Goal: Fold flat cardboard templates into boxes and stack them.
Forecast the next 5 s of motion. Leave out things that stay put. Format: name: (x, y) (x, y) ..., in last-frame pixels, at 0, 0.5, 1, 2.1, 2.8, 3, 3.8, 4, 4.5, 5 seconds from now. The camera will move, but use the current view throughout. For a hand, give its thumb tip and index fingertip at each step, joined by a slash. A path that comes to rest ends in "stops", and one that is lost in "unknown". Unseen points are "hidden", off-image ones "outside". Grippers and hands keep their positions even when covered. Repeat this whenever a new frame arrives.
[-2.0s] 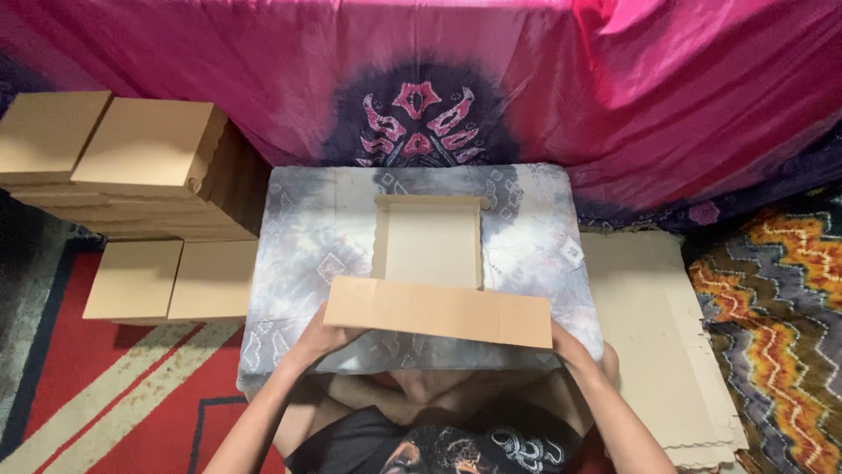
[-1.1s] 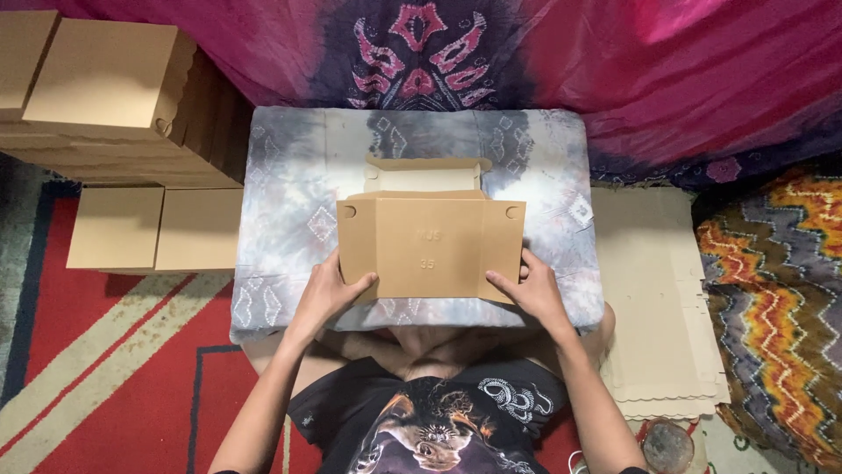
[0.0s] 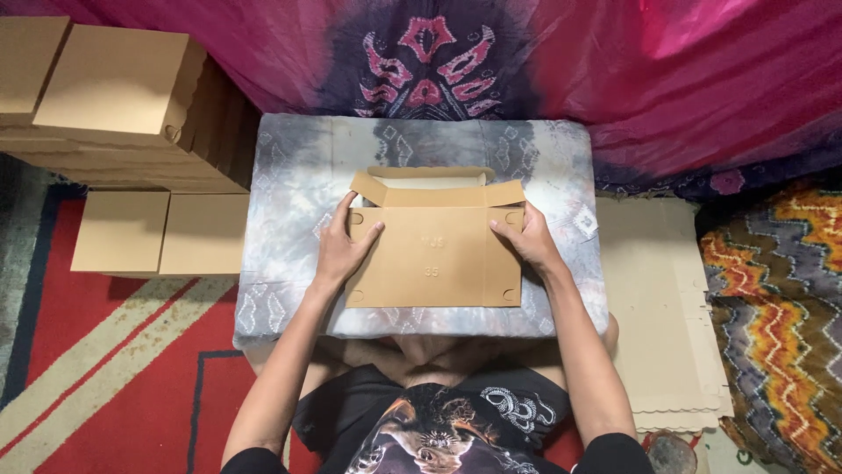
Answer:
left hand: (379, 226)/(354, 188) (378, 232)/(342, 191) (427, 291)/(409, 248) (404, 313)/(396, 277) (434, 312)/(422, 269) (432, 309)/(422, 269) (392, 310)/(388, 274) (426, 317)/(403, 271) (423, 316)/(401, 273) (379, 317)/(386, 285)
right hand: (486, 224)/(496, 201) (477, 224)/(495, 195) (430, 289)/(441, 261) (481, 310)/(499, 272) (435, 313)/(452, 260) (440, 311)/(458, 261) (482, 317)/(498, 265) (445, 318)/(467, 262) (444, 316)/(463, 261) (480, 320)/(476, 278)

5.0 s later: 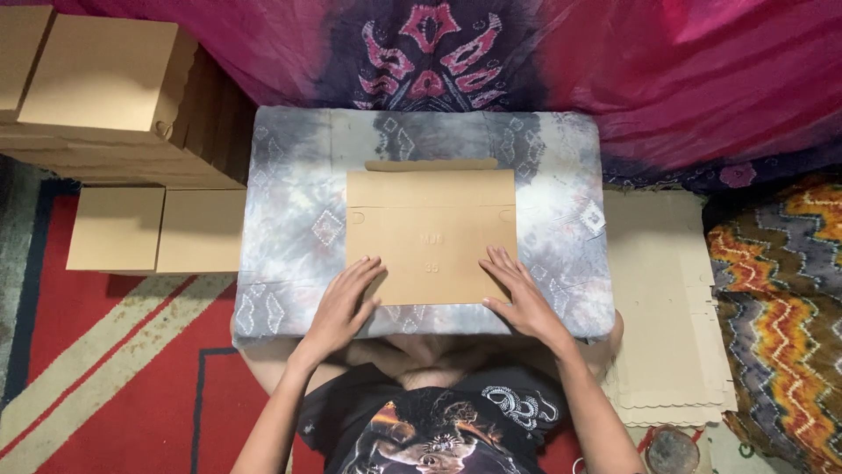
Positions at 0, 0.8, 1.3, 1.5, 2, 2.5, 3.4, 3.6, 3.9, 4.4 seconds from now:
brown cardboard box template: (430, 234) (432, 227) (431, 226) (430, 230) (429, 229) (427, 215) (432, 226) (429, 230) (430, 232) (441, 244)
left hand: (379, 300)/(386, 268) (424, 298)/(404, 253) (400, 295)/(378, 254) (386, 296)/(372, 257) (373, 297)/(366, 268) (413, 285)/(376, 239) (377, 295)/(347, 250) (379, 308)/(349, 254) (372, 307)/(338, 254) (384, 314)/(376, 283)
right hand: (481, 303)/(477, 261) (429, 299)/(453, 242) (457, 298)/(470, 248) (472, 301)/(479, 251) (490, 301)/(503, 253) (432, 286)/(472, 227) (486, 299)/(506, 248) (488, 304)/(509, 259) (487, 307)/(518, 258) (494, 308)/(504, 281)

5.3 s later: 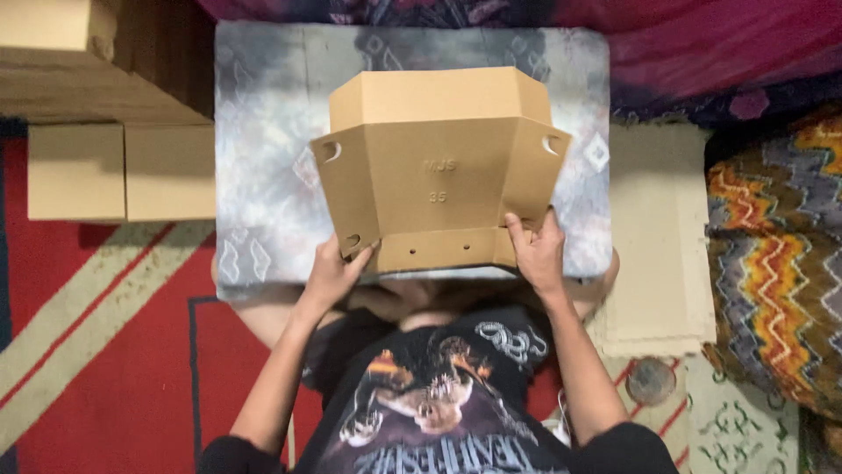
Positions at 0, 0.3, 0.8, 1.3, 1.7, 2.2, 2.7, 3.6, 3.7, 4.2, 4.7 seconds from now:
brown cardboard box template: (439, 171) (435, 182) (425, 173) (429, 175) (427, 174) (420, 174) (417, 167) stops
left hand: (372, 250)/(367, 235) (374, 248)/(325, 204) (420, 258)/(405, 237) (410, 262)/(395, 235) (390, 264)/(382, 240) (393, 261)/(375, 233) (416, 258)/(390, 216) (397, 259)/(374, 219) (391, 261)/(368, 220) (389, 257)/(360, 216) (416, 245)/(396, 204)
right hand: (505, 217)/(521, 209) (496, 233)/(540, 195) (425, 258)/(448, 218) (447, 262)/(472, 217) (477, 262)/(492, 218) (461, 261)/(476, 212) (414, 259)/(427, 203) (471, 256)/(488, 210) (477, 257)/(494, 211) (457, 260)/(472, 208) (412, 253)/(430, 199)

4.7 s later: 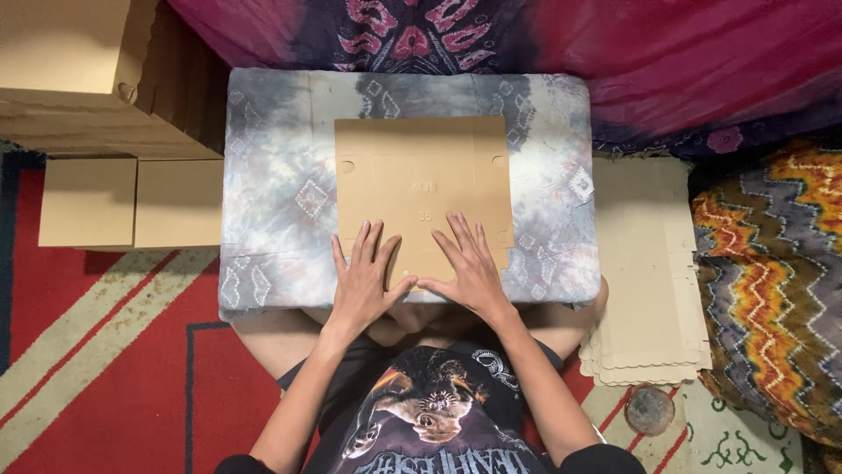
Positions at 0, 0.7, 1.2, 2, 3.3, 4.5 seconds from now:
brown cardboard box template: (424, 201) (428, 214) stops
left hand: (418, 278)/(399, 238) (395, 302)/(383, 263) (391, 303)/(376, 264) (415, 300)/(396, 253) (409, 295)/(392, 260) (396, 303)/(386, 270)
right hand: (414, 286)/(432, 233) (455, 297)/(468, 253) (470, 303)/(476, 255) (437, 298)/(443, 252) (432, 300)/(445, 257) (472, 303)/(480, 261)

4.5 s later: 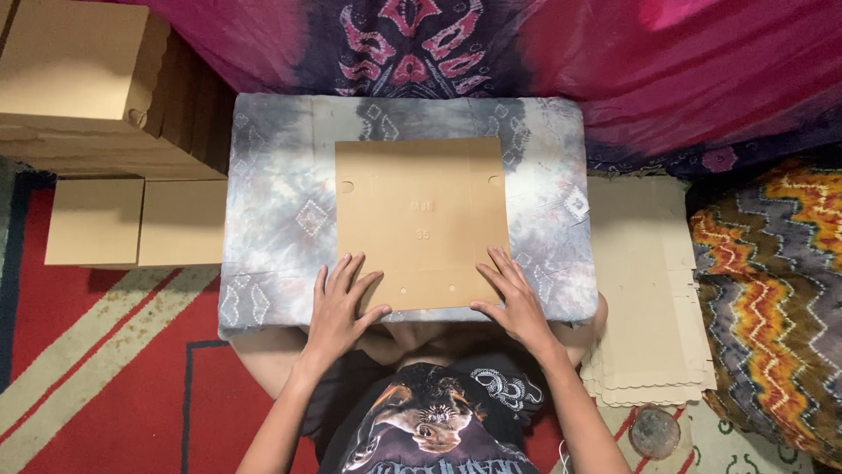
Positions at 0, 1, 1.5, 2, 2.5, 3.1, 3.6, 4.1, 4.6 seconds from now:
left hand: (391, 307)/(381, 275) (423, 302)/(405, 255) (411, 302)/(395, 262) (379, 309)/(373, 279) (386, 305)/(375, 275) (423, 302)/(409, 259) (402, 306)/(391, 268) (383, 309)/(378, 278) (414, 300)/(395, 254)
right hand: (467, 308)/(475, 266) (418, 305)/(433, 240) (443, 307)/(450, 252) (475, 308)/(477, 262) (462, 308)/(469, 259) (421, 302)/(429, 249) (454, 303)/(455, 260) (474, 304)/(474, 269) (423, 300)/(433, 255)

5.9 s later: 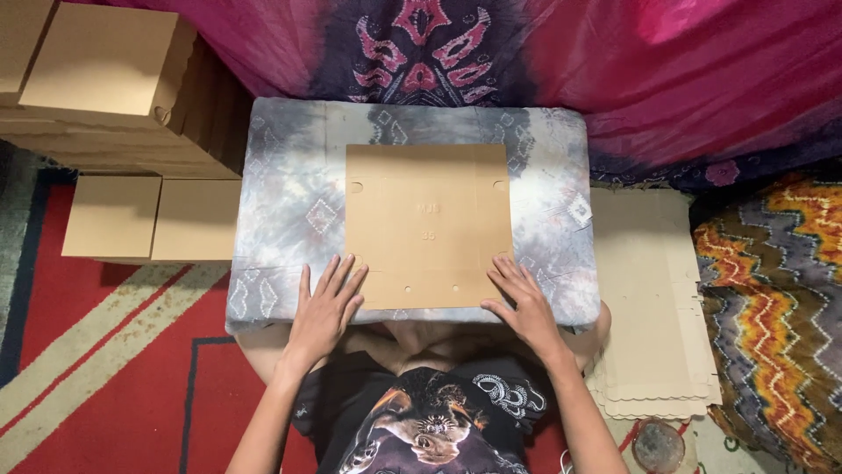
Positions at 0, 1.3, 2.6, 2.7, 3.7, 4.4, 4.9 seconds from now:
left hand: (364, 299)/(368, 269) (408, 221)/(382, 184) (364, 290)/(332, 255) (367, 287)/(338, 253) (369, 292)/(343, 263) (377, 281)/(376, 273) (370, 269)/(368, 256)
right hand: (478, 305)/(485, 271) (445, 220)/(465, 190) (483, 291)/(521, 255) (483, 292)/(520, 258) (491, 291)/(525, 259) (473, 296)/(484, 289) (493, 283)/(496, 272)

